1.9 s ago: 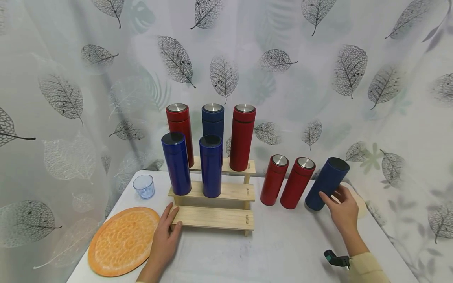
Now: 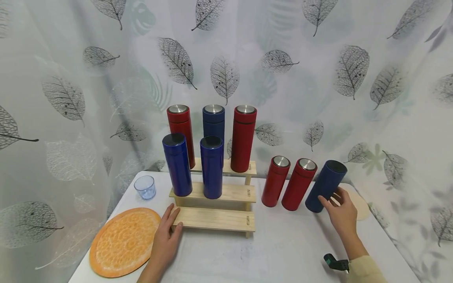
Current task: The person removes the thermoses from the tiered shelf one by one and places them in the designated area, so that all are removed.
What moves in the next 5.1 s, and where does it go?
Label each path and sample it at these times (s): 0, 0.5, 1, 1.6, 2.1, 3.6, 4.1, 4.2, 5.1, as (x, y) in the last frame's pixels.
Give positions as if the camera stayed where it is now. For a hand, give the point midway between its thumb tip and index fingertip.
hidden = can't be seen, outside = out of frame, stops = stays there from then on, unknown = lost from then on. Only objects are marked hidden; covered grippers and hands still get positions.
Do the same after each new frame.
right hand: (330, 190) (336, 195) (326, 190) (300, 188) (284, 182) (248, 175) (237, 174) (234, 173) (220, 171)

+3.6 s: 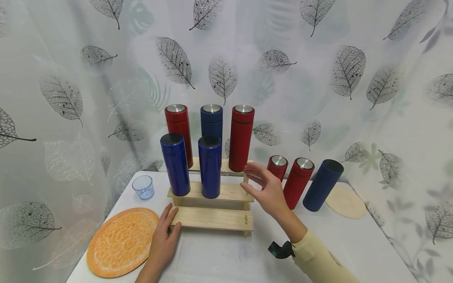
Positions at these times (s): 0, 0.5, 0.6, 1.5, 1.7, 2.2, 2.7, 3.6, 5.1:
glossy blue thermos: (210, 167) (210, 167) (210, 167) (210, 167) (210, 167) (209, 167) (210, 167) (222, 166) (262, 168)
right hand: (246, 174) (235, 173) (232, 172) (218, 170) (215, 171) (214, 171) (213, 170) (228, 171) (266, 173)

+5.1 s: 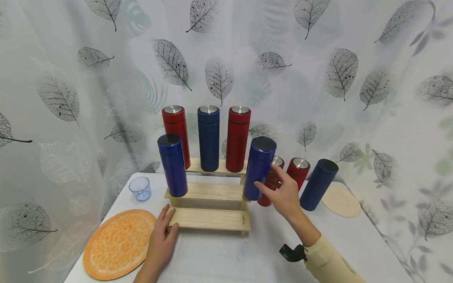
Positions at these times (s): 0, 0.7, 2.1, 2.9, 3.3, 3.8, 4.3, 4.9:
glossy blue thermos: (258, 168) (269, 174) (274, 196) stops
right hand: (263, 173) (273, 179) (277, 200) (276, 203) (277, 202) (277, 204) (277, 204) (287, 206)

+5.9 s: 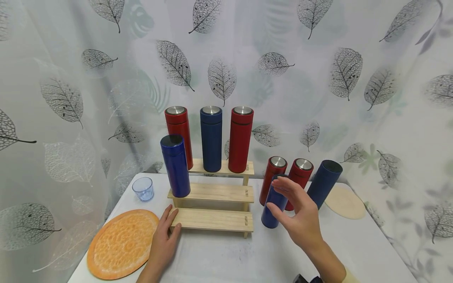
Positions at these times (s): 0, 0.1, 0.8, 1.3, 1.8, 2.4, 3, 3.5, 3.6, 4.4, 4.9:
glossy blue thermos: (176, 166) (176, 166) (176, 166) (176, 166) (176, 166) (176, 166) (175, 166) (175, 166) (175, 166) (187, 166) (207, 173)
right hand: (274, 192) (268, 191) (232, 181) (220, 175) (207, 173) (192, 174) (183, 174) (181, 170) (180, 170) (192, 170) (211, 178)

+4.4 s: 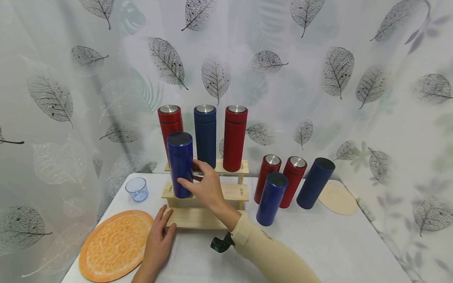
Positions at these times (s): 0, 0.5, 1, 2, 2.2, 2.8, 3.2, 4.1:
glossy blue thermos: (181, 165) (202, 173) (221, 178) (257, 191) (262, 194) (284, 200) (294, 199) (301, 198)
right hand: (186, 170) (206, 177) (225, 185) (260, 197) (265, 201) (286, 207) (296, 207) (303, 203)

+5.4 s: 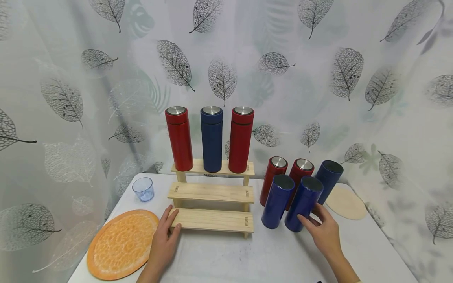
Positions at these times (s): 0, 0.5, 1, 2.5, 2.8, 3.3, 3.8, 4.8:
glossy blue thermos: (304, 204) (304, 204) (304, 204) (297, 218) stops
right hand: (307, 208) (307, 208) (307, 209) (293, 182) (280, 168) (271, 160) (268, 157) (256, 146)

